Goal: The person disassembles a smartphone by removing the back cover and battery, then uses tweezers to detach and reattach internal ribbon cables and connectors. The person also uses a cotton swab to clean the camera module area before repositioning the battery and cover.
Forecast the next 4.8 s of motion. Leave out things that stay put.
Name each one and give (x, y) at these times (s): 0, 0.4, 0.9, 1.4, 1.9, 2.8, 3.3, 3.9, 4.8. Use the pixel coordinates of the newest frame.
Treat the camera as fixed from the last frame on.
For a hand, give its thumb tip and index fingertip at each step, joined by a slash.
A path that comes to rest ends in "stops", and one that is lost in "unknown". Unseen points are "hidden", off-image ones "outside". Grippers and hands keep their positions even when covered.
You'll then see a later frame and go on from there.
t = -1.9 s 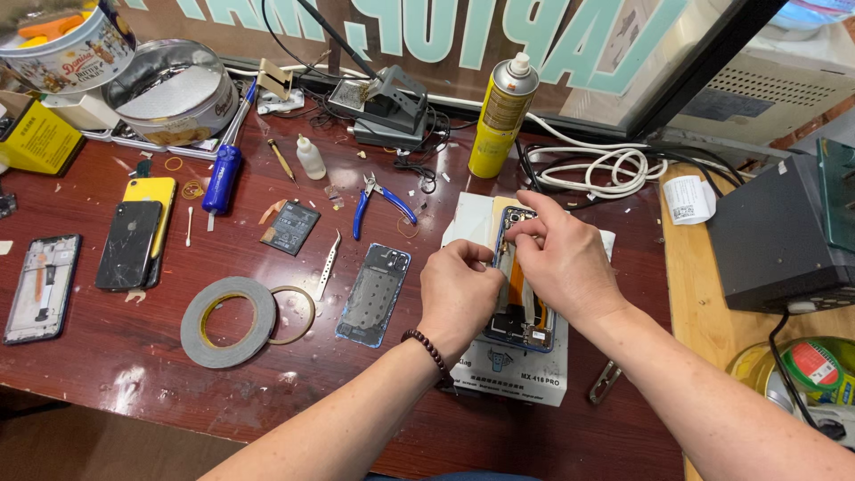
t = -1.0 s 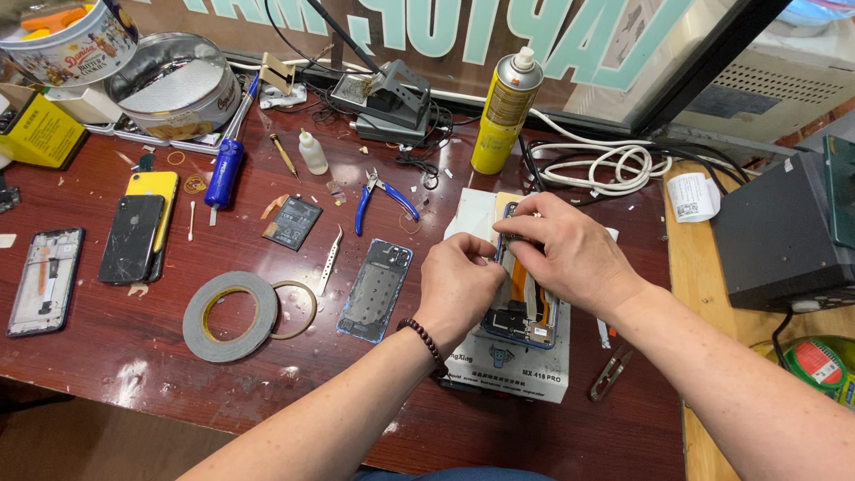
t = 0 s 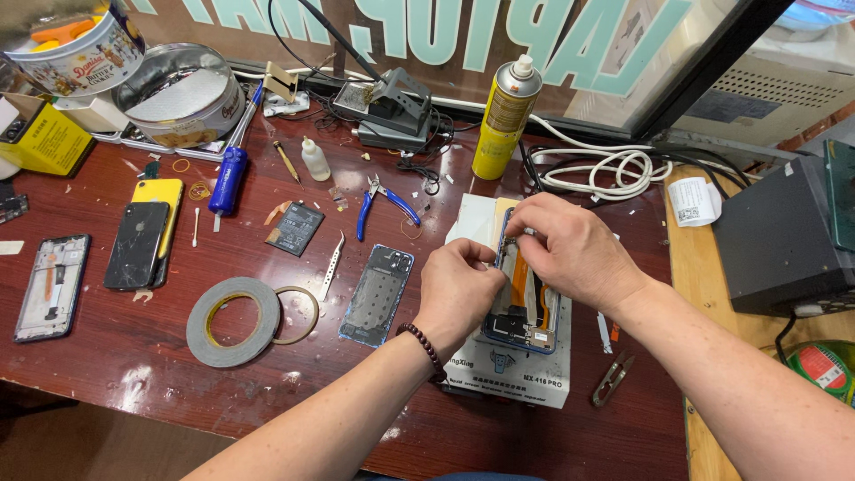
left hand: (496, 274)/(489, 262) (496, 274)/(490, 262) (497, 270)/(489, 264) (492, 268)/(477, 240) (495, 268)/(498, 250) (488, 263)/(498, 253) (492, 266)/(485, 247) (488, 249)/(490, 239) (504, 255)/(504, 250)
right hand: (526, 237)/(514, 230) (511, 246)/(501, 239) (522, 230)/(514, 211) (514, 255)/(505, 244) (528, 246)/(526, 234) (510, 251)/(513, 228) (507, 257)/(515, 223) (516, 247)/(501, 203) (515, 248)/(505, 205)

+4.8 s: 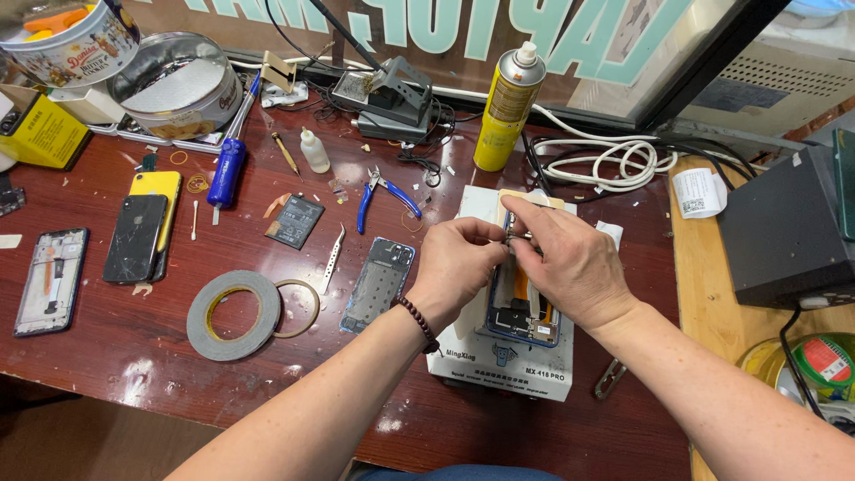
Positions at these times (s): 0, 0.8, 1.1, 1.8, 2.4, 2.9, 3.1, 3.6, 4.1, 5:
left hand: (506, 248)/(506, 243) (503, 246)/(501, 239) (504, 245)/(500, 244) (501, 242)/(487, 229) (505, 247)/(478, 216) (502, 246)/(479, 218) (501, 246)/(479, 220) (502, 247)/(480, 222) (500, 246)/(481, 218) (498, 239)/(496, 241)
right hand: (518, 241)/(508, 197) (523, 251)/(525, 241) (520, 248)/(517, 235) (520, 242)/(516, 233) (520, 236)/(515, 228) (519, 238)/(520, 228) (522, 240)/(519, 223) (516, 238)/(515, 229) (515, 237)/(518, 231) (533, 248)/(534, 236)

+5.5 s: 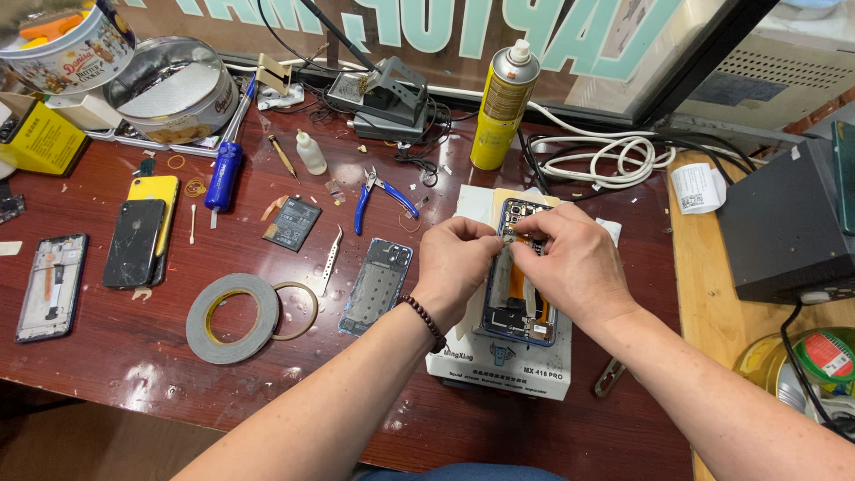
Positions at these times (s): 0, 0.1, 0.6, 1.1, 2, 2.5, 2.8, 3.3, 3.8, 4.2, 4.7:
right hand: (514, 247)/(518, 232) (514, 245)/(519, 233) (515, 251)/(517, 236) (514, 239)/(514, 233) (511, 238)/(509, 230) (533, 248)/(508, 227) stops

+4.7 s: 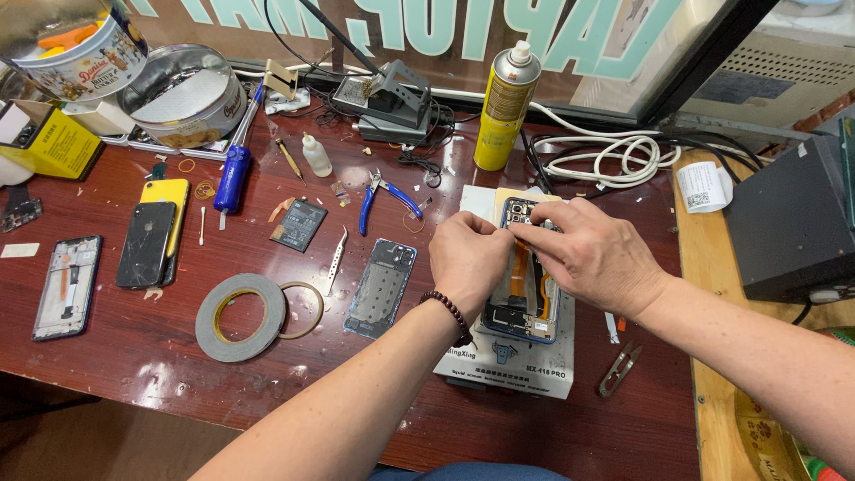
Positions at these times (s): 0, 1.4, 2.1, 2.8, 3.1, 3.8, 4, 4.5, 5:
curved metal tweezers: (335, 262) (335, 262) (335, 262) (337, 256) (337, 254) (531, 196) (568, 269) (549, 291) (536, 265)
left hand: (505, 232)/(494, 241) (498, 236)/(492, 241) (494, 235)/(487, 239) (397, 216)/(396, 228) (338, 258)/(324, 261) (513, 205)/(501, 207) (475, 226)/(486, 210) (490, 229)/(485, 223) (490, 235)/(485, 226)
right hand: (539, 253)/(517, 229) (632, 332)/(623, 319) (559, 232)/(557, 219) (546, 219)/(539, 202) (548, 212)/(540, 196) (522, 223)/(515, 187) (534, 256)/(524, 257) (519, 266)/(513, 280) (527, 275)/(527, 256)

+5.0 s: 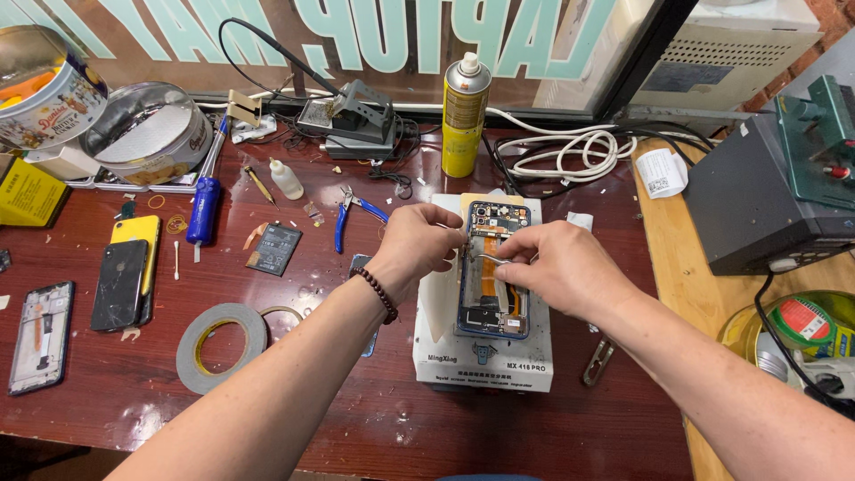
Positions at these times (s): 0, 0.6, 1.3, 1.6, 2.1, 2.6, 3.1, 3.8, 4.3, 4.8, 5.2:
curved metal tweezers: (505, 263) (495, 254) (509, 227) (520, 282) (510, 289) (496, 258) (499, 255) (497, 251) stops
left hand: (465, 239)/(460, 230) (459, 235)/(472, 233) (473, 243)/(472, 239) (472, 243)/(469, 243) (479, 249)/(475, 252) (463, 244)/(466, 227) (474, 248)/(457, 217) (470, 242)/(458, 217) (475, 234)/(475, 200) (483, 241)/(484, 191) (486, 246)/(487, 184)
right hand: (503, 274)/(502, 255) (505, 262)/(501, 249) (516, 241)/(521, 230) (502, 255)/(501, 258) (494, 268)/(494, 264) (503, 270)/(503, 265) (513, 269)/(512, 261) (512, 265)/(510, 258) stops

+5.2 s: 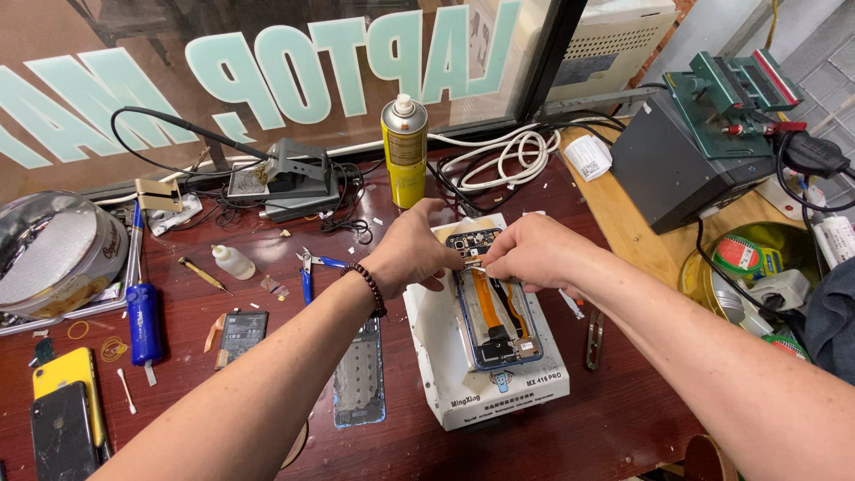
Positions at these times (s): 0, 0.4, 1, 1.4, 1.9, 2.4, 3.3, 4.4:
left hand: (466, 268)/(444, 206) (456, 260)/(439, 204) (454, 261)/(438, 204) (460, 262)/(439, 203) (463, 267)/(441, 200) (461, 268)/(444, 199) (459, 268)/(445, 201) (444, 262)/(423, 205)

